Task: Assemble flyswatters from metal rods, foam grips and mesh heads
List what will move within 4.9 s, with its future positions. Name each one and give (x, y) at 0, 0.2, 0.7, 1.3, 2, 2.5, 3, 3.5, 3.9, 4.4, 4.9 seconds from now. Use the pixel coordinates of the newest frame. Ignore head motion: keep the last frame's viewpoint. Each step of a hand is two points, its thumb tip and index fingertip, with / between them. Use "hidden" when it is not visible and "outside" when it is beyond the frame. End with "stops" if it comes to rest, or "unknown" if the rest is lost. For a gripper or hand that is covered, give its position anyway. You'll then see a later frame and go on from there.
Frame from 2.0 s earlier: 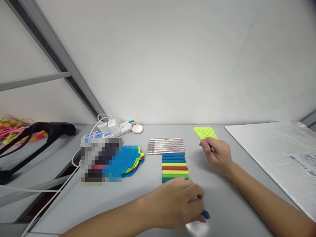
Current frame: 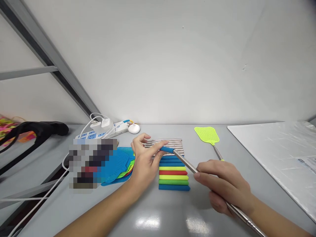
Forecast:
telescopic metal rod: (213, 190) (228, 186) (214, 161) (233, 142) (223, 143) (220, 147) (220, 149) (150, 128) (151, 140) (150, 144) (182, 135)
blue foam grip: (166, 149) (170, 153) (179, 171) (206, 162) (203, 162) (202, 162) (193, 157) (181, 150) (178, 160) (175, 162) hidden
left hand: (160, 149)/(167, 143) (164, 153)/(170, 150) (179, 176)/(181, 171) (181, 182)/(189, 167) (179, 178)/(188, 170) (176, 171)/(183, 164) (226, 156)/(231, 153) (137, 112)/(149, 119) (141, 127)/(149, 132) (138, 131)/(147, 139) (177, 137)/(191, 160)
right hand: (213, 190)/(193, 178) (224, 181)/(202, 175) (201, 155)/(192, 167) (216, 139)/(217, 156) (206, 142)/(204, 157) (204, 145)/(201, 160) (202, 151)/(202, 157) (190, 165)/(197, 172) (189, 173)/(202, 184) (186, 177)/(194, 185) (182, 179)/(185, 191)

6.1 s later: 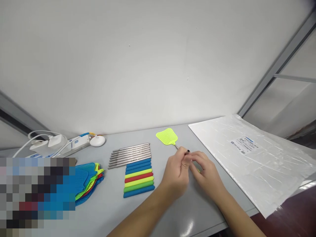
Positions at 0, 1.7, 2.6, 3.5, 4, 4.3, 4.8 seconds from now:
telescopic metal rod: (187, 153) hidden (153, 150) (164, 157) (163, 151) (162, 154) (162, 156)
blue foam grip: hidden hidden (172, 157) (181, 150) (182, 147) (180, 149) (180, 151)
blue mesh swatter head: (73, 184) (73, 184) (105, 186) (133, 179) (128, 170) (124, 169) (125, 172)
left hand: (187, 153)/(187, 163) (103, 195)/(101, 191) (72, 172)/(81, 171) (124, 167)/(128, 155) (119, 160)/(121, 149) (116, 156)/(115, 151) (114, 155)/(116, 149)

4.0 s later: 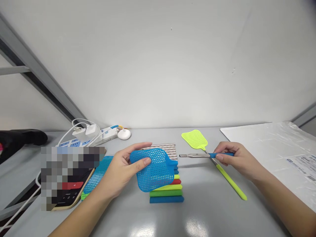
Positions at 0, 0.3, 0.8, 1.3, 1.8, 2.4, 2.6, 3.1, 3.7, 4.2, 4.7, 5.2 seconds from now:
telescopic metal rod: (195, 155) (193, 159) (192, 161) (191, 167) (191, 171) (185, 166) (184, 159) (172, 183) (175, 189) (173, 177) (166, 158) (160, 177)
blue foam grip: (222, 155) (219, 158) (218, 159) (217, 164) (218, 168) (204, 166) (201, 164) (199, 196) (201, 207) (196, 186) (203, 162) hidden
blue mesh swatter head: (154, 169) (150, 167) (150, 171) (150, 173) (149, 173) (145, 168) (145, 148) (128, 160) (134, 162) (124, 154) (89, 153) (70, 185)
left hand: (149, 159)/(149, 146) (146, 154)/(144, 147) (145, 152)/(145, 146) (148, 156)/(146, 150) (149, 157)/(144, 153) (120, 141)/(134, 143) (117, 145)/(133, 144) (152, 171)/(165, 167) (162, 173)/(175, 179) (150, 161)/(161, 166) (131, 150)/(143, 154) (162, 171)/(168, 182)
right hand: (213, 156)/(215, 158) (211, 159)/(213, 160) (210, 160)/(212, 162) (209, 166)/(211, 166) (208, 172)/(212, 172) (204, 169)/(199, 167) (202, 167)/(197, 168) (190, 197)/(186, 198) (186, 194)/(184, 209) (184, 185)/(190, 198) (201, 165)/(198, 165) (194, 178)/(193, 173)

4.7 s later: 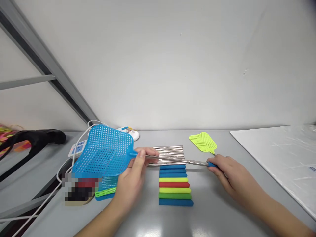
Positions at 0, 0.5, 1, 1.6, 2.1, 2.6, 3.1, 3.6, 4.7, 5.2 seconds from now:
telescopic metal rod: (175, 160) (169, 178) (160, 195) (160, 170) (160, 152) (148, 173) (149, 160) (141, 146) (128, 153) (124, 171)
blue foam grip: (213, 165) hidden hidden (246, 163) (262, 147) (260, 164) (264, 152) (272, 154) hidden hidden
blue mesh swatter head: (105, 152) (89, 181) (78, 208) (74, 176) (45, 159) (15, 185) (17, 172) (32, 140) hidden hidden
left hand: (143, 151)/(154, 155) (172, 172)/(178, 183) (188, 185)/(186, 212) (162, 162)/(149, 180) (137, 147)/(131, 167) (159, 163)/(154, 187) (151, 151)/(141, 175) (130, 135)/(121, 152) (137, 140)/(136, 161) (162, 159)/(156, 182)
right hand: (211, 169)/(208, 168) (204, 181)/(202, 176) (196, 193)/(193, 183) (205, 166)/(209, 169) (226, 153)/(223, 148) (215, 170)/(213, 164) (222, 157)/(225, 158) (225, 153)/(231, 155) (224, 155)/(223, 155) (207, 174)/(208, 175)

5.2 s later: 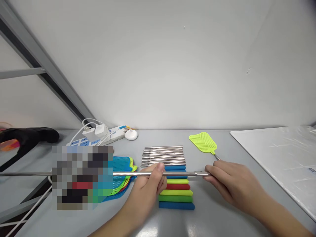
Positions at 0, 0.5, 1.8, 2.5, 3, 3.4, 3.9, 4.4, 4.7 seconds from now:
telescopic metal rod: (121, 174) (158, 153) (179, 159) (182, 156) (180, 171) (167, 162) (167, 173) (169, 183) (170, 177)
blue foam grip: hidden (241, 158) hidden (246, 160) (228, 182) (216, 171) (204, 185) (194, 194) (198, 188)
blue mesh swatter head: hidden (35, 145) (94, 156) (94, 155) (116, 164) (102, 153) (114, 160) (129, 160) (129, 157)
left hand: (162, 161)/(156, 185) (126, 138)/(125, 159) (136, 146)/(137, 168) (113, 149)/(135, 143) (138, 158)/(156, 165) (123, 149)/(138, 155) (134, 154)/(153, 166) (146, 164)/(168, 175) (150, 160)/(169, 169)
right hand: (209, 176)/(210, 177) (227, 161)/(240, 165) (229, 161)/(242, 166) (233, 161)/(232, 161) (211, 180)/(207, 176) (211, 176)/(211, 176) (207, 189)/(206, 194) (197, 190)/(202, 219) (198, 197)/(197, 200)

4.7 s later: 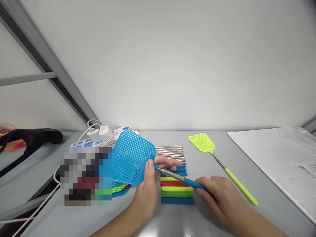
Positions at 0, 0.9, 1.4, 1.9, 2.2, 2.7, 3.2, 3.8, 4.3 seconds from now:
telescopic metal rod: (172, 174) (209, 163) (208, 159) (203, 156) (202, 157) (201, 158) stops
blue foam grip: (197, 186) (229, 184) (223, 179) (217, 181) (216, 182) (212, 183) (209, 183) stops
blue mesh swatter head: (132, 157) (192, 143) (195, 140) (194, 137) (193, 137) (192, 138) (189, 138) stops
neon yellow flyswatter: (202, 143) (202, 143) (210, 140) (206, 138) stops
telescopic metal rod: (168, 147) (168, 147) (168, 147) (168, 147) (168, 147) (168, 147) (168, 147) (168, 147) (159, 150)
blue foam grip: (178, 201) (178, 201) (178, 201) (178, 201) (178, 201) (178, 201) (178, 201) (187, 203) (190, 212)
left hand: (154, 158)/(171, 166) (174, 177)/(178, 175) (177, 180)/(182, 181) (181, 189)/(188, 190) (182, 193)/(191, 194) (179, 195)/(189, 195) (185, 202)/(179, 208) (184, 204)/(174, 205) (175, 212)/(176, 218)
right hand: (198, 192)/(196, 196) (227, 184)/(232, 176) (223, 179)/(223, 173) (228, 191)/(211, 162) (232, 209)/(211, 167) (222, 207)/(206, 167) (217, 203)/(203, 173) (181, 155)/(182, 158) (163, 148)/(166, 150)

